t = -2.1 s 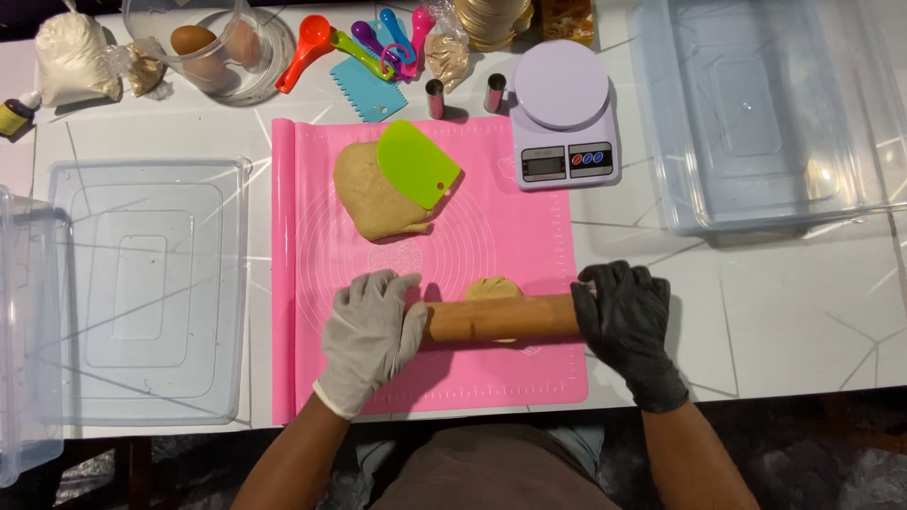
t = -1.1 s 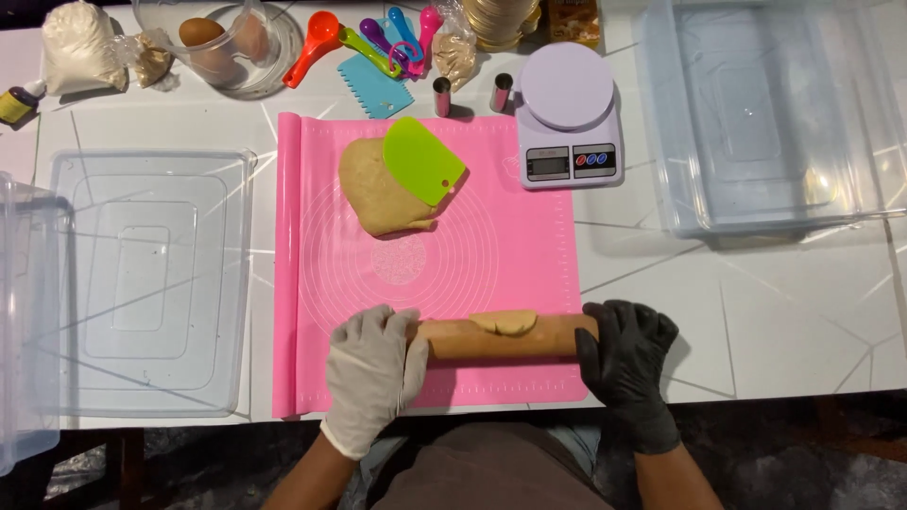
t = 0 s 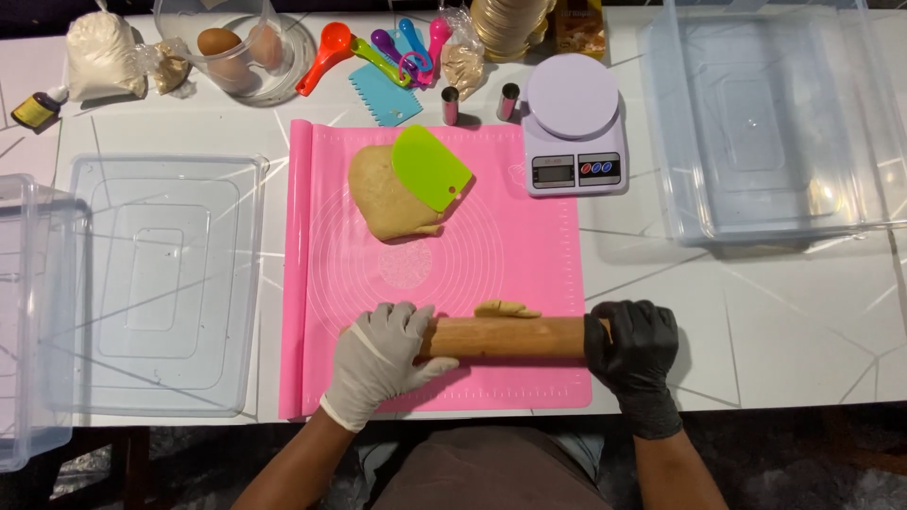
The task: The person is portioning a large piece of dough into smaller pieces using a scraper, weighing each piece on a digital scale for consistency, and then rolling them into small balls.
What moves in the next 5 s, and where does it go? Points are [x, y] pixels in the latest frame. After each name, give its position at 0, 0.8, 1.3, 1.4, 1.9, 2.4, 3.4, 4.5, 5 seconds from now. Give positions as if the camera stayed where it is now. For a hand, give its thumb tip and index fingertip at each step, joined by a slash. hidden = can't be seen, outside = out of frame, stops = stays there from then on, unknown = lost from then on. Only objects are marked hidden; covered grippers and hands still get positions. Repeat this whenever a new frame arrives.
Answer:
wooden rolling pin: [506, 337] [502, 303] [500, 273] [500, 281] [501, 303] [505, 311] [506, 290] [504, 313] [505, 264]
small piece of dough: [506, 309] [511, 315] [508, 278] [510, 288] [512, 320] [512, 329] [514, 299] [508, 290] [514, 265]
left hand: [450, 361]/[428, 309] [441, 274]/[424, 282] [435, 238]/[412, 257] [440, 248]/[422, 255] [437, 280]/[423, 287] [437, 300]/[431, 298] [441, 251]/[426, 263] [451, 312]/[443, 269] [448, 223]/[439, 176]
right hand: [588, 315]/[597, 311] [569, 266]/[589, 282] [573, 223]/[586, 237] [574, 240]/[584, 244] [577, 285]/[583, 275] [577, 294]/[583, 282] [586, 262]/[581, 238] [581, 312]/[581, 279] [569, 225]/[582, 212]

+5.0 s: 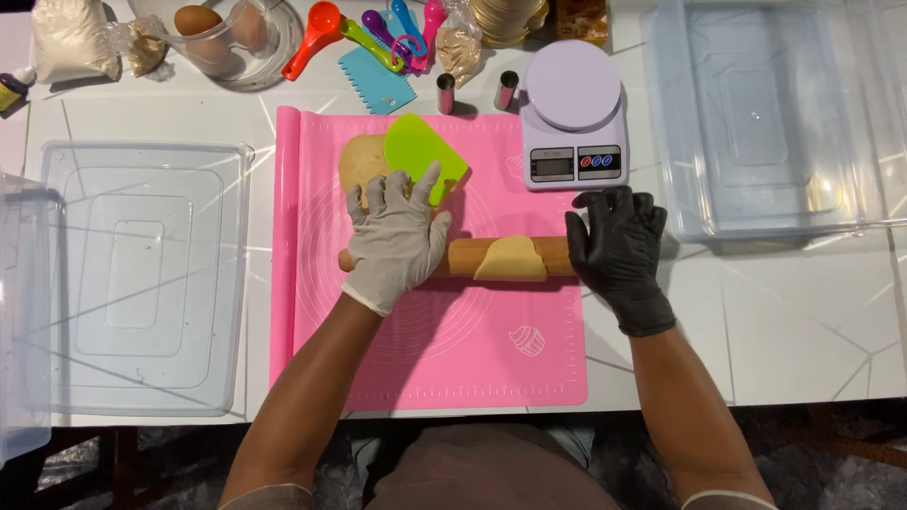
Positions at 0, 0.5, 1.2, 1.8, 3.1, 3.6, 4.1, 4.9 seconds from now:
wooden rolling pin: [502, 258] [501, 333] [502, 266] [500, 331] [500, 285] [500, 253] [507, 270] [512, 370]
small piece of dough: [510, 259] [508, 294] [511, 271] [507, 289] [510, 317] [509, 306] [512, 313] [508, 302]
left hand: [443, 216]/[434, 167] [443, 345]/[442, 300] [461, 232]/[444, 185] [444, 351]/[448, 309] [444, 235]/[434, 194] [460, 155]/[456, 136] [505, 278]/[464, 258] [471, 408]/[487, 391]
right hand: [568, 219]/[580, 205] [570, 353]/[584, 317] [571, 225]/[584, 219] [569, 345]/[571, 305] [575, 215]/[597, 214] [574, 149]/[591, 167] [582, 169]/[591, 188] [560, 389]/[584, 343]

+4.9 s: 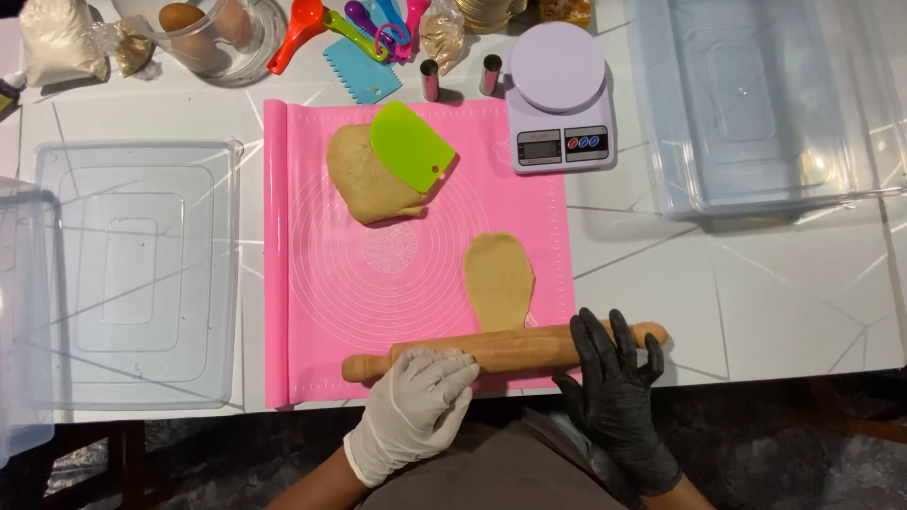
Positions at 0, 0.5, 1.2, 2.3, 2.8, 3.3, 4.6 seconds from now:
wooden rolling pin: [505, 351] [501, 285] [496, 232] [501, 335] [496, 281] [498, 229] [480, 220]
small piece of dough: [499, 285] [504, 307] [501, 287] [509, 335] [501, 305] [501, 286] [499, 280]
left hand: [464, 389]/[478, 372] [487, 270]/[472, 232] [430, 127]/[434, 106] [441, 362]/[461, 349] [461, 303]/[445, 245] [450, 195]/[426, 161] [425, 298]/[403, 236]
right hand: [555, 370]/[576, 323] [534, 254]/[559, 186] [538, 129]/[569, 89] [539, 363]/[573, 297] [526, 260]/[547, 189] [532, 244]/[540, 207] [567, 237]/[572, 210]

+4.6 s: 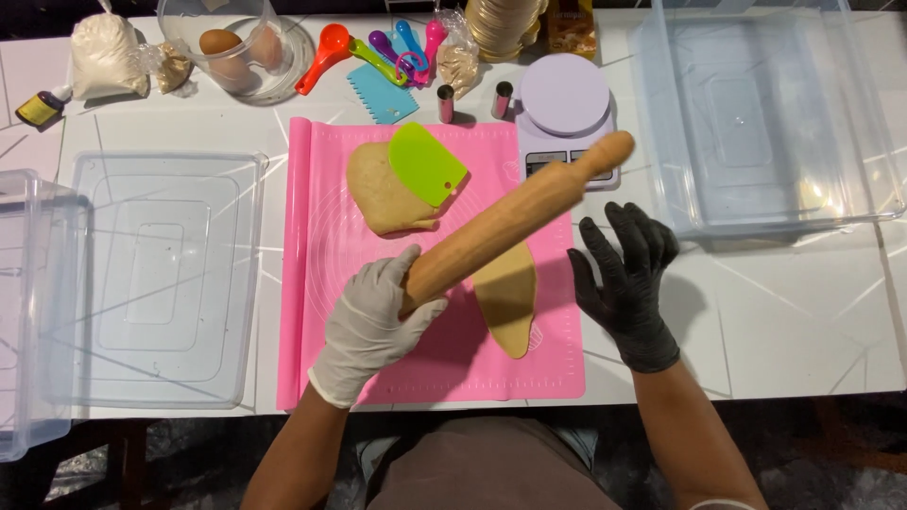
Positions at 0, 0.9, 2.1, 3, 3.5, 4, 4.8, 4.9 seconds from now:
wooden rolling pin: [489, 235] [318, 221] [325, 223] stops
left hand: [435, 307]/[416, 247] [342, 266]/[291, 256] [389, 290]/[356, 241] [485, 269]/[485, 242] [484, 258]/[486, 245] [479, 260]/[488, 249] [473, 257]/[480, 244] [487, 308]/[497, 297]
right hand: [573, 251]/[578, 225] [565, 275]/[566, 252] [508, 257]/[509, 233] [507, 249]/[499, 235] [506, 249]/[499, 240] [505, 248]/[500, 241] [514, 269]/[516, 258] [524, 328]/[527, 317]

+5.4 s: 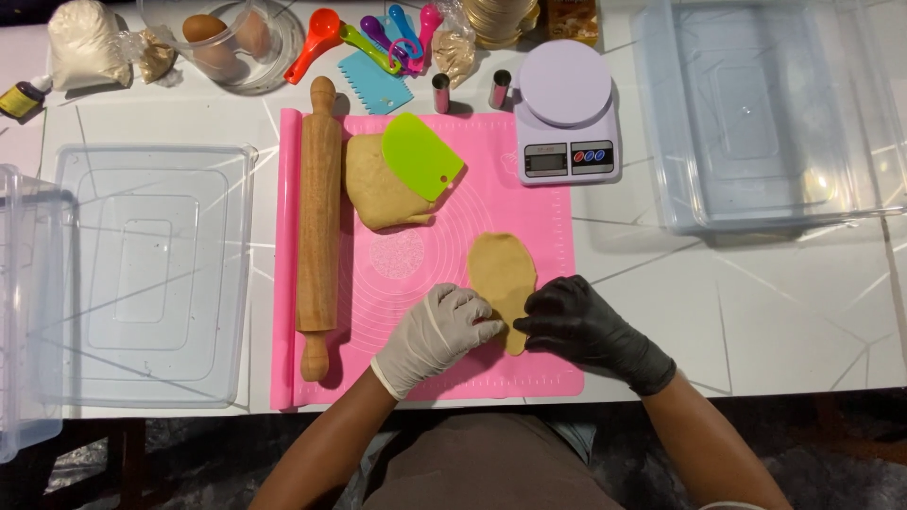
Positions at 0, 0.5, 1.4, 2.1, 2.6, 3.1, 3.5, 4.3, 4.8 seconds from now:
small piece of dough: [503, 285] [502, 284] [500, 280] [501, 278] [496, 250] [496, 252] [494, 258] [526, 311] [515, 283]
left hand: [496, 328]/[494, 327] [500, 342]/[497, 327] [490, 332]/[483, 330] [449, 306]/[454, 292] [418, 300]/[432, 277] [432, 300]/[437, 281] [437, 301]/[441, 282] stops
right hand: [518, 352]/[522, 333] [516, 346]/[520, 327] [519, 328]/[510, 315] [460, 386]/[488, 306] [448, 249]/[465, 183] [504, 266]/[498, 245] [501, 288]/[496, 260] [539, 325]/[525, 311] [469, 287]/[483, 219]

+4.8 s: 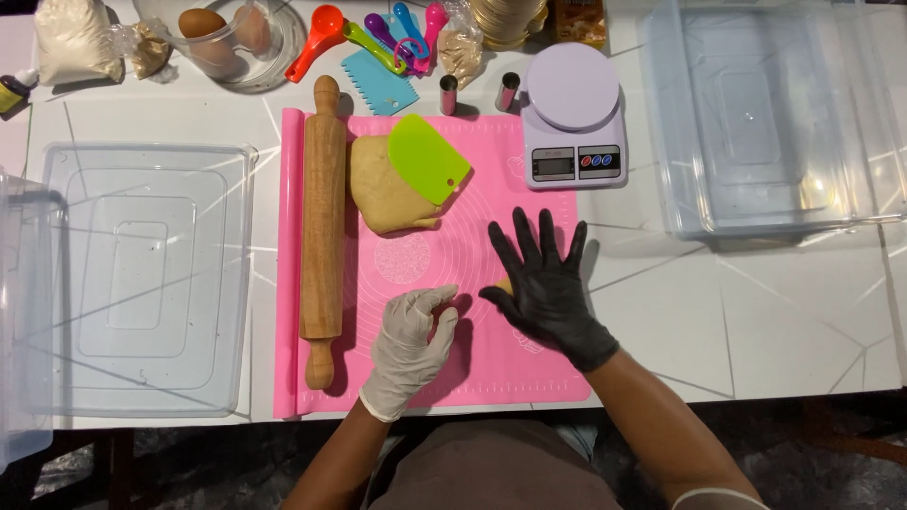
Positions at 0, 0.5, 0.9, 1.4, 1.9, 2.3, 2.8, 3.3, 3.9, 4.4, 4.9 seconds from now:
small piece of dough: [524, 288] [513, 272] [534, 244] [530, 298] [523, 301] [525, 299] [524, 300] [527, 299] [526, 293] [520, 281] [514, 270]
right hand: [478, 291]/[492, 223] [497, 300]/[490, 253] [525, 261]/[521, 229] [544, 332]/[531, 327] [531, 345]/[514, 339] [536, 329]/[522, 323] [530, 336]/[528, 327] [511, 350]/[524, 315] [547, 305]/[531, 294] [486, 311]/[503, 258] [455, 246]/[471, 181]

